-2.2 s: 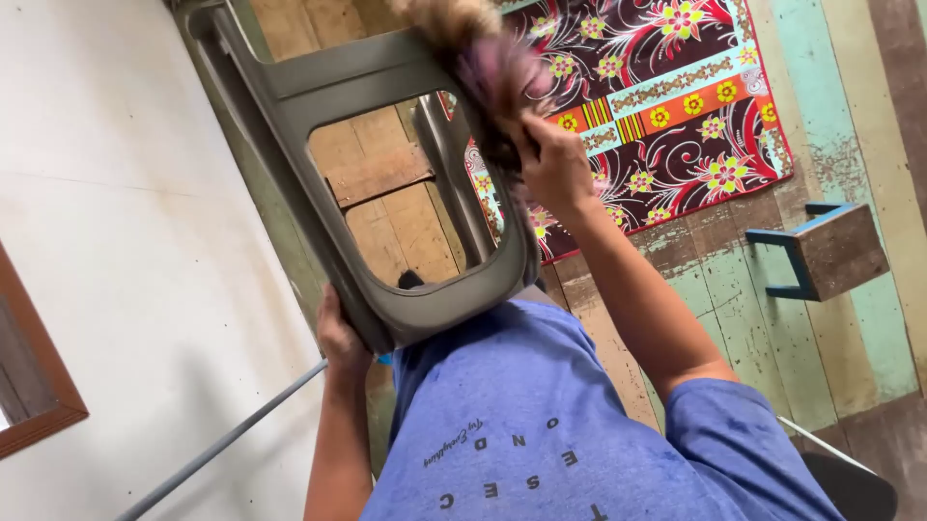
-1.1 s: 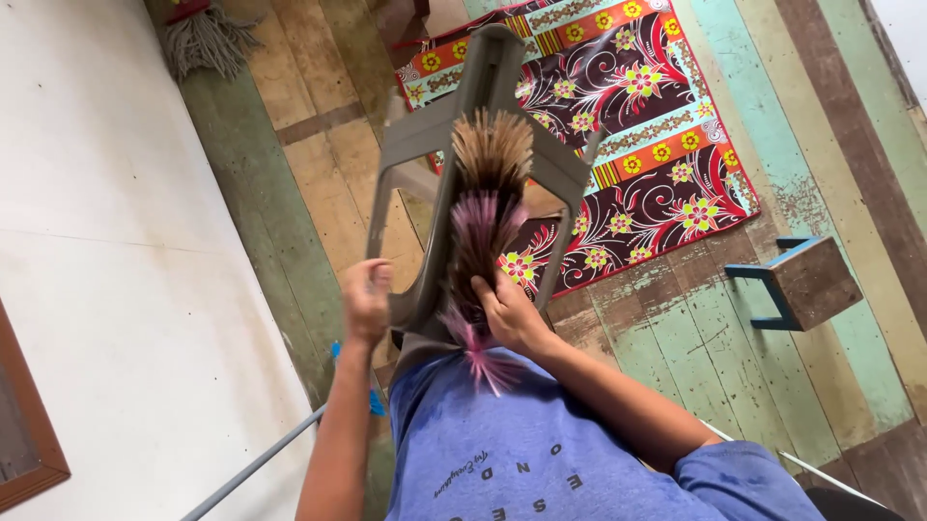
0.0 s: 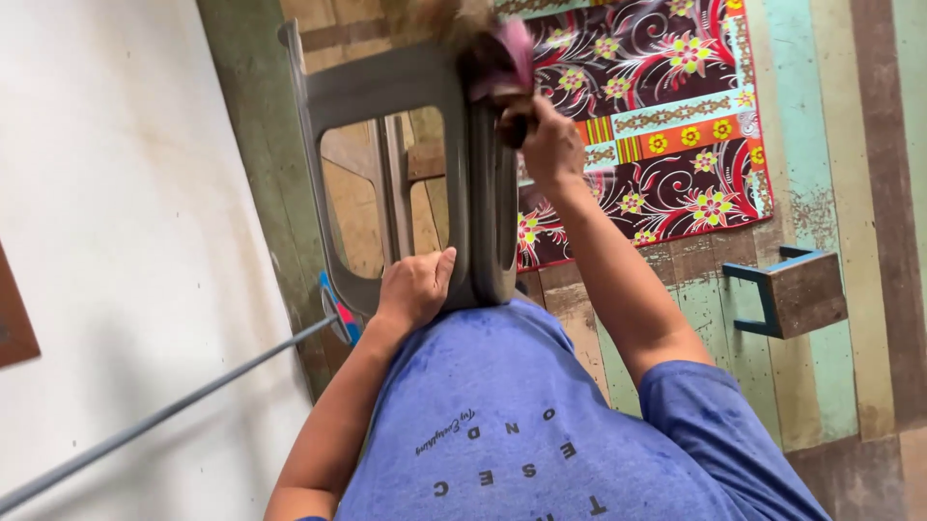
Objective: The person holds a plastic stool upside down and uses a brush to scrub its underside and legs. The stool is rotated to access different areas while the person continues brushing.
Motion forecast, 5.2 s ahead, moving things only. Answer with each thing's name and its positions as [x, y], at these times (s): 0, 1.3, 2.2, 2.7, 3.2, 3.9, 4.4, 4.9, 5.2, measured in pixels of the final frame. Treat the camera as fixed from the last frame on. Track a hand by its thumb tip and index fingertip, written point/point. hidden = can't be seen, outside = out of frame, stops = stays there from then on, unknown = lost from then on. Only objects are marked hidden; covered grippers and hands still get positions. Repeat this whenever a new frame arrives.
gray plastic stool: [413, 166] [348, 203] [393, 177] [429, 151] [427, 157] [450, 156] [429, 153] [421, 156] [416, 151]
brown and pink feather duster: [492, 58] [491, 193] [504, 172] [561, 57] [457, 147] [491, 84] [511, 55] [518, 98] [510, 121]
left hand: [453, 253]/[435, 283] [296, 164]/[324, 165] [289, 215]/[319, 203] [320, 230]/[354, 222] [434, 236]/[434, 268] [471, 242]/[458, 266] [457, 244]/[445, 269] [447, 243]/[439, 269] [446, 243]/[436, 271]
right hand: [528, 119]/[526, 114] [530, 259]/[526, 235] [546, 237]/[541, 210] [585, 101]/[578, 90] [532, 171]/[518, 146] [530, 163]/[525, 139] [531, 125]/[529, 99] [532, 159]/[531, 149] [516, 176]/[511, 169]

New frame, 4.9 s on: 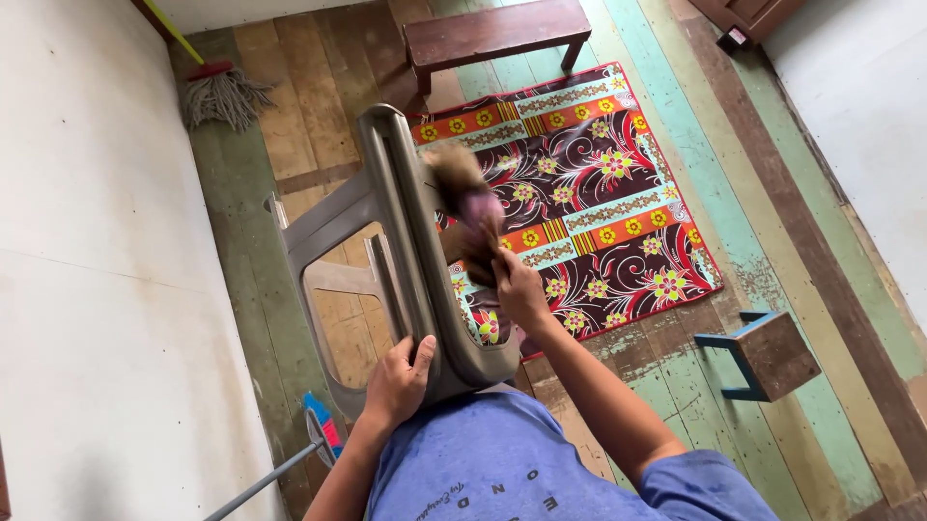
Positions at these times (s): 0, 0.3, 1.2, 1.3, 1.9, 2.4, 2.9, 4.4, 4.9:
gray plastic stool: [398, 268] [394, 264] [393, 276] [394, 277] [398, 268] [381, 274] [383, 287] [362, 293] [364, 286]
brown and pink feather duster: [475, 214] [470, 232] [441, 178] [416, 181] [457, 178] [452, 243] [460, 320] [452, 253] [416, 312]
left hand: [428, 341]/[423, 367] [427, 341]/[420, 369] [425, 355]/[412, 386] [424, 349]/[415, 384] [439, 343]/[419, 377] [434, 339]/[419, 371] [401, 326]/[407, 362] [369, 386]/[367, 423] [372, 367]/[365, 406]
right hand: [493, 261]/[492, 253] [482, 276]/[477, 271] [474, 220]/[474, 203] [472, 230]/[463, 212] [488, 206]/[490, 208] [504, 276]/[501, 272] [510, 341]/[504, 335] [471, 296]/[473, 300] [465, 331]/[459, 319]

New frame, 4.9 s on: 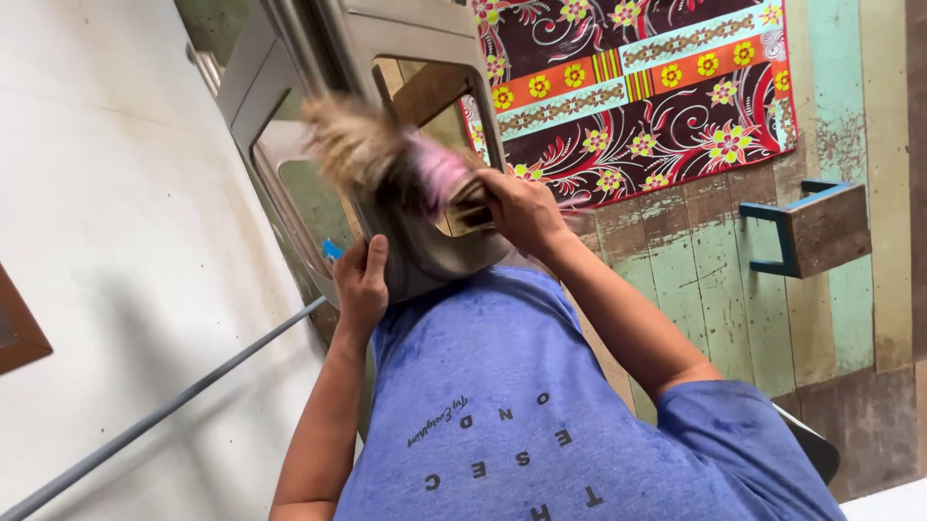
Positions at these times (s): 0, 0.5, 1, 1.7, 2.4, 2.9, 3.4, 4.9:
gray plastic stool: [362, 137] [367, 119] [381, 110] [482, 94] [365, 101] [369, 125] [367, 136] [370, 136]
brown and pink feather duster: [427, 171] [525, 146] [484, 135] [461, 154] [478, 186] [463, 88] [463, 24] [507, 34]
left hand: [376, 235]/[372, 275] [315, 228]/[330, 259] [282, 198]/[307, 198] [432, 152]/[426, 166] [377, 170]/[378, 200] [392, 225]/[397, 236] [386, 233]/[381, 261] [395, 231]/[375, 263]
right hand: [485, 196]/[478, 183] [526, 174]/[512, 186] [465, 184]/[460, 195] [463, 210]/[471, 214] [525, 229]/[518, 211] [511, 157]/[509, 149] [500, 98]/[494, 74] [519, 97]/[516, 97]

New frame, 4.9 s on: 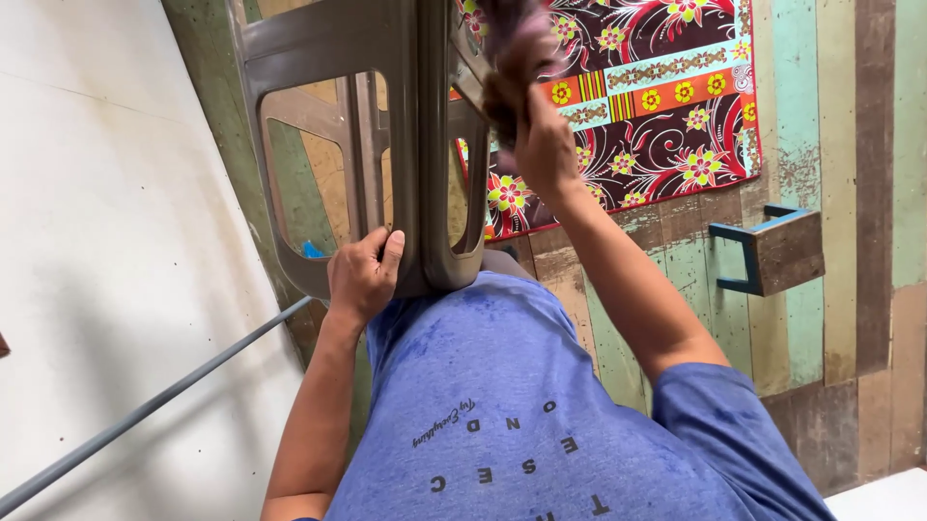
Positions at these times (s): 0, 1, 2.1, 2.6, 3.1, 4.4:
gray plastic stool: [377, 137] [370, 142] [360, 141] [347, 150] [305, 140] [327, 182]
brown and pink feather duster: [519, 46] [519, 102] [458, 130] [431, 214] [394, 232] [470, 142]
left hand: [397, 235]/[375, 266] [375, 233]/[365, 267] [373, 226]/[366, 260] [372, 210]/[371, 224] [306, 200]/[323, 213] [256, 222]/[294, 212]
right hand: [526, 108]/[523, 109] [524, 160]/[513, 158] [506, 190]/[502, 178] [500, 228]/[488, 210] [477, 255]/[459, 232] [512, 202]/[508, 177]

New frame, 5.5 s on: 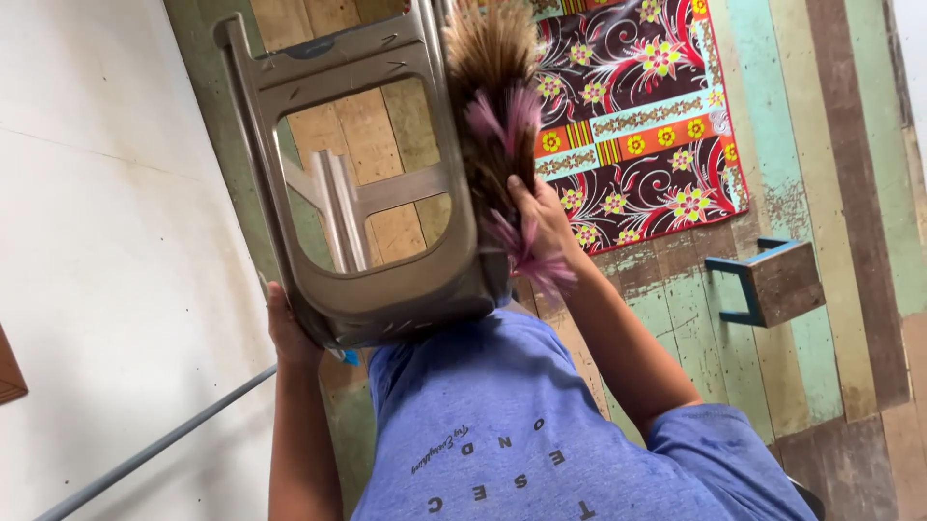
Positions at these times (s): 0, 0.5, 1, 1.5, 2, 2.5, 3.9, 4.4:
gray plastic stool: [374, 174] [477, 161] [436, 167] [373, 180] [402, 185] [408, 190] [361, 187] [342, 189]
brown and pink feather duster: [504, 133] [453, 155] [458, 214] [463, 213] [466, 173] [453, 97] [429, 221] [442, 210]
left hand: [270, 284]/[311, 262] [381, 243]/[394, 242] [427, 233]/[430, 261] [399, 254]/[405, 267] [414, 262]/[416, 286] [429, 263]/[413, 286] [360, 268]/[366, 289] [334, 259]/[351, 268]
right hand: [502, 170]/[493, 180] [461, 207]/[450, 208] [521, 244]/[517, 236] [527, 237]/[511, 223] [520, 211]/[510, 202] [513, 124]/[507, 115] [490, 256]/[476, 241] [485, 263]/[472, 235]

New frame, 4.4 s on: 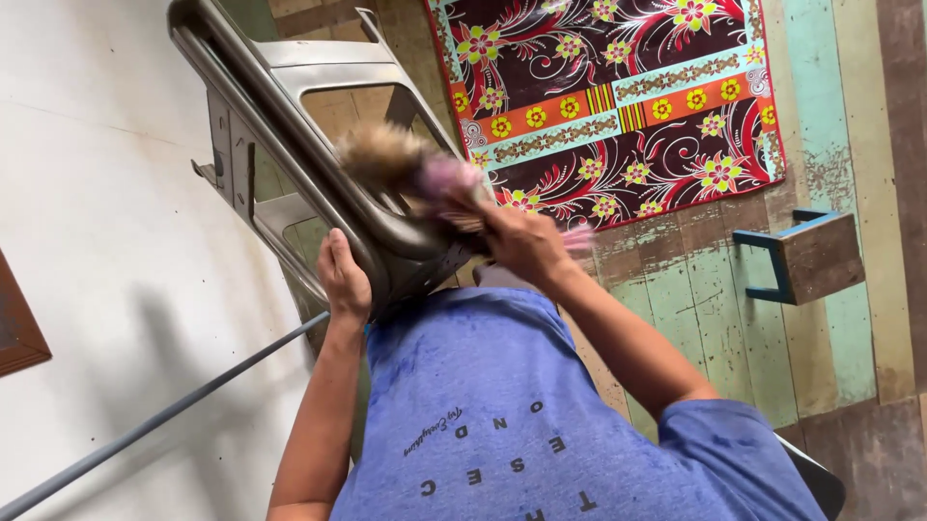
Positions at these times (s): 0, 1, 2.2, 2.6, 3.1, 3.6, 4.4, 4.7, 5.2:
gray plastic stool: [340, 159] [343, 146] [253, 167] [234, 180] [226, 160] [256, 156] [305, 144] [274, 143] [273, 161]
brown and pink feather duster: [442, 181] [404, 100] [353, 138] [370, 124] [386, 137] [357, 141] [335, 174] [378, 198] [299, 118]
left hand: [333, 232]/[353, 241] [349, 226]/[364, 255] [307, 220]/[337, 242] [277, 229]/[310, 252] [254, 243]/[265, 256] [215, 251]/[232, 266] [321, 207]/[349, 231] [282, 226]/[315, 225] [283, 225]/[324, 249]
right hand: [487, 236]/[473, 206] [455, 135]/[454, 121] [390, 173]/[405, 181] [410, 155]/[422, 159] [372, 170]/[382, 172] [355, 183]/[358, 188] [353, 222]/[358, 221] [431, 200]/[427, 199] [379, 138]/[358, 121]

